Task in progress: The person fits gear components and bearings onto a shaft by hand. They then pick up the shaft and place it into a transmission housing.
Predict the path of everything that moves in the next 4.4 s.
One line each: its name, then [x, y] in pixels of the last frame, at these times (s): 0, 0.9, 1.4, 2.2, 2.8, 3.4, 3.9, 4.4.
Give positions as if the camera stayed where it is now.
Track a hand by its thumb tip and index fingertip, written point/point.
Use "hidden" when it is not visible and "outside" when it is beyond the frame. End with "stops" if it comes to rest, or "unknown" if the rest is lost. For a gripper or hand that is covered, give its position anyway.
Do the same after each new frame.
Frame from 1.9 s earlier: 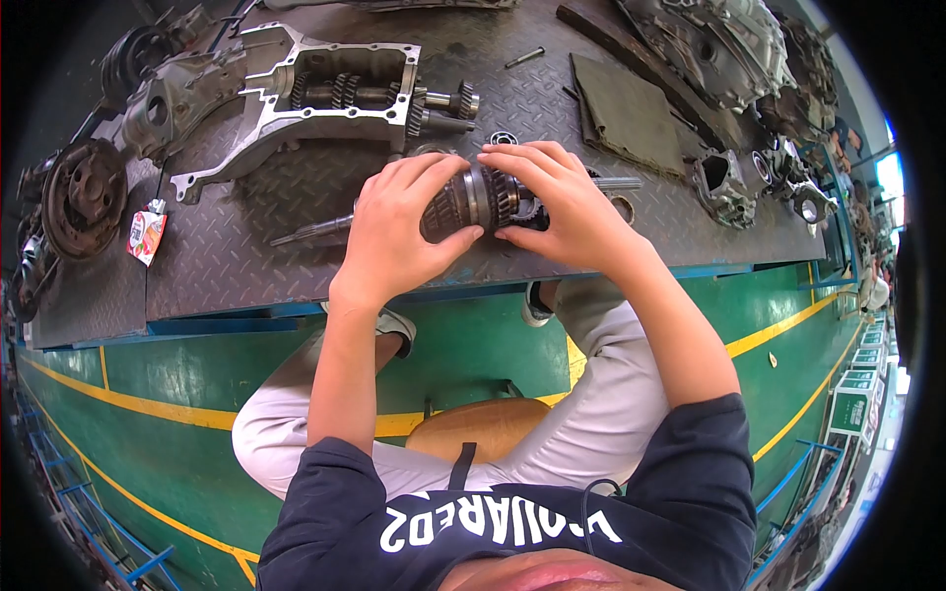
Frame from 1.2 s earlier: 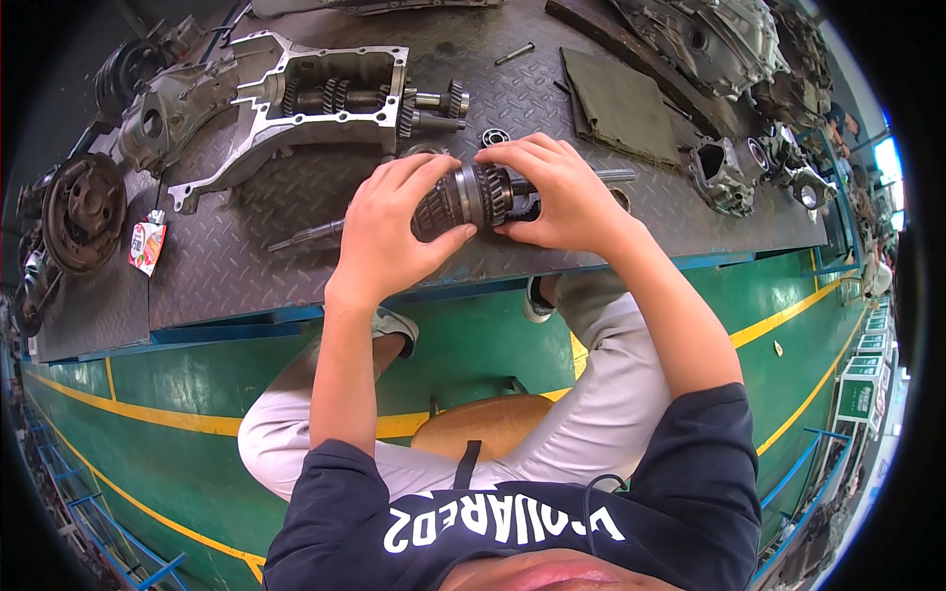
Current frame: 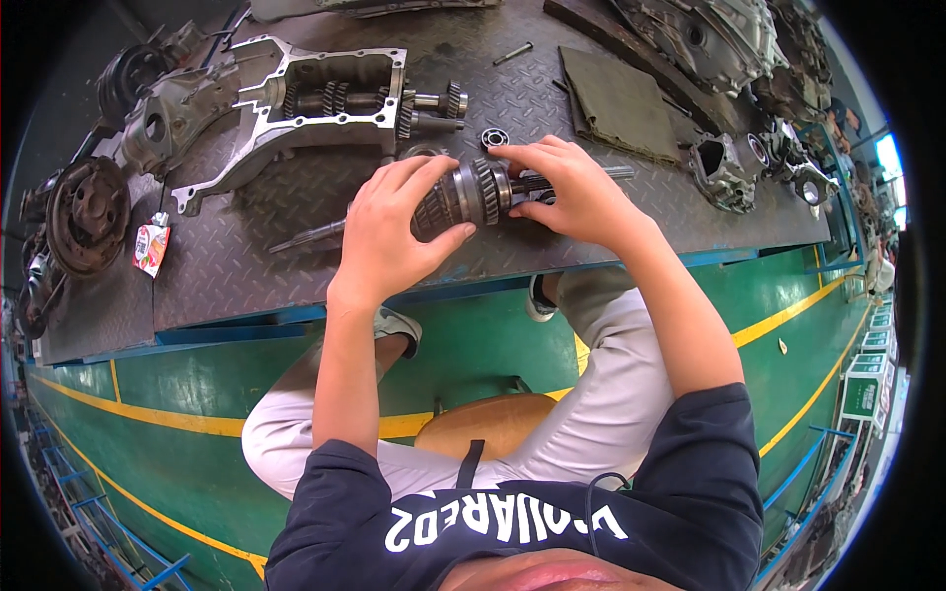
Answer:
left hand: [461, 227]/[451, 166] [462, 228]/[451, 166] [461, 226]/[450, 166] [467, 227]/[454, 164] [470, 224]/[455, 163] [478, 222]/[467, 147] [489, 221]/[484, 155] [491, 223]/[483, 154]
right hand: [526, 211]/[494, 149] [515, 206]/[506, 166] [509, 208]/[504, 166] [551, 200]/[516, 173] [565, 191]/[523, 169] [519, 207]/[489, 148] [520, 210]/[502, 161] [529, 198]/[518, 171]

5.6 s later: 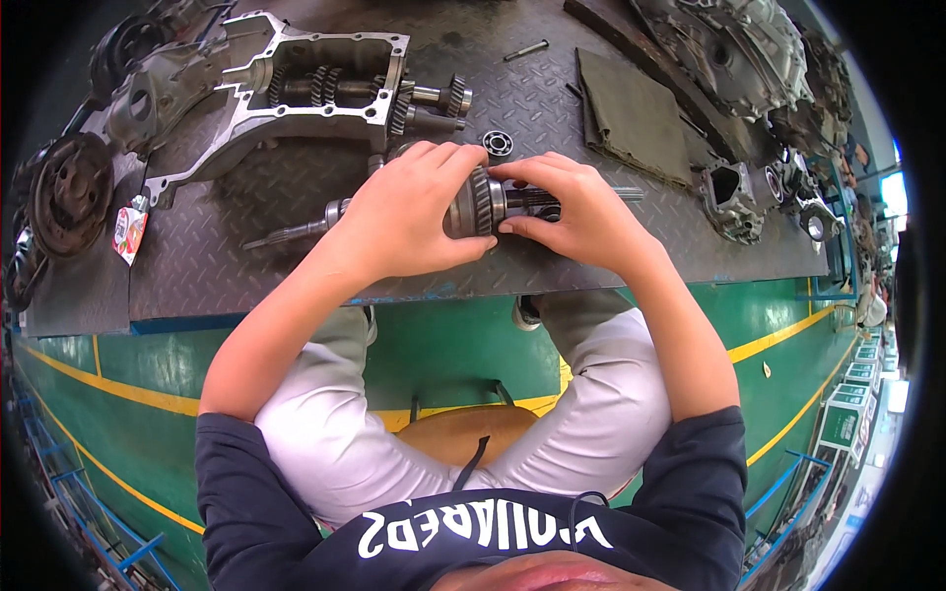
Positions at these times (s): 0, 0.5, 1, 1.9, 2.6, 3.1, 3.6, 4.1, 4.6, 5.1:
right hand: [515, 227]/[501, 174] [503, 220]/[490, 172] [500, 220]/[493, 174] [501, 227]/[494, 176] [508, 228]/[495, 174] [555, 214]/[520, 199] [511, 226]/[504, 185] [507, 225]/[503, 176] [552, 211]/[547, 179] [560, 207]/[556, 182]

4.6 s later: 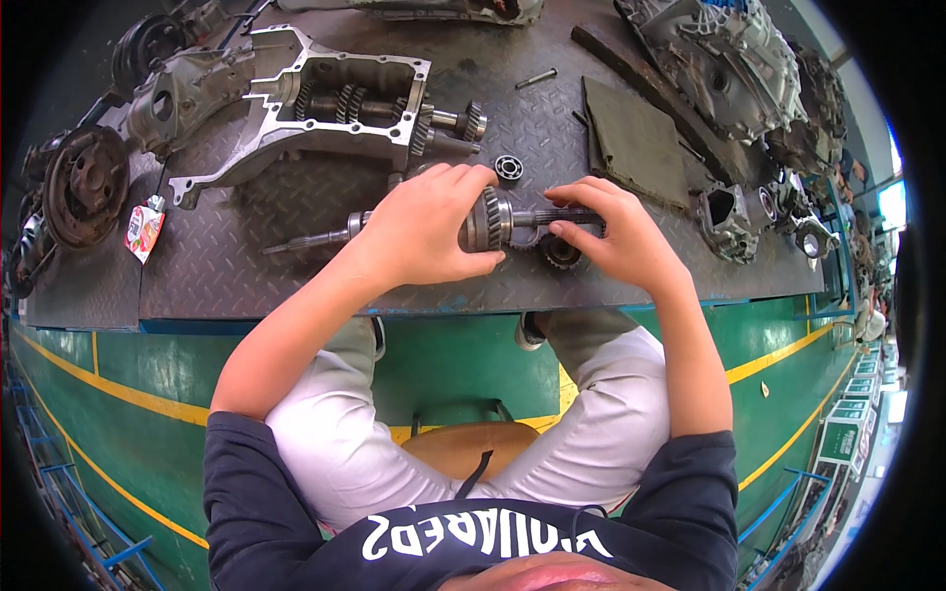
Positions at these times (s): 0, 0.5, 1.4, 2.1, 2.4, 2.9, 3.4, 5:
left hand: [489, 252]/[490, 183] [488, 250]/[492, 178] [480, 265]/[510, 177] [404, 256]/[405, 185] [399, 274]/[414, 198] [348, 269]/[353, 214] [351, 261]/[363, 214] [475, 263]/[480, 184]
right hand: [561, 229]/[556, 199] [568, 226]/[565, 203] [519, 247]/[512, 204] [521, 252]/[505, 191] [510, 276]/[493, 178] [518, 269]/[480, 183] [517, 261]/[495, 181] [509, 267]/[498, 190]

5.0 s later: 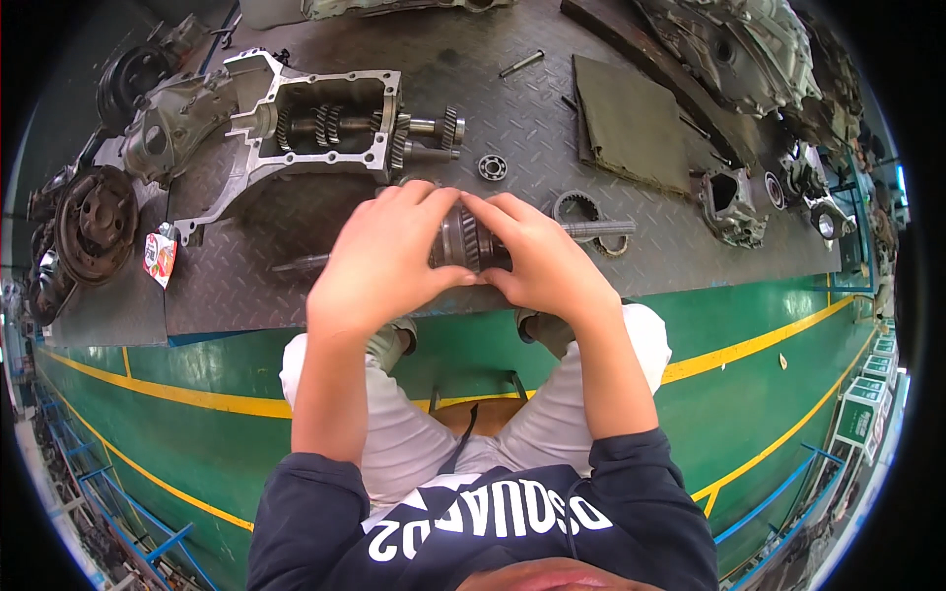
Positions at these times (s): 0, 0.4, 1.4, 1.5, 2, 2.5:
right hand: [489, 275]/[472, 203] [502, 265]/[482, 208] [500, 266]/[482, 217] [500, 266]/[483, 215] [498, 250]/[487, 207] [496, 263]/[484, 207]

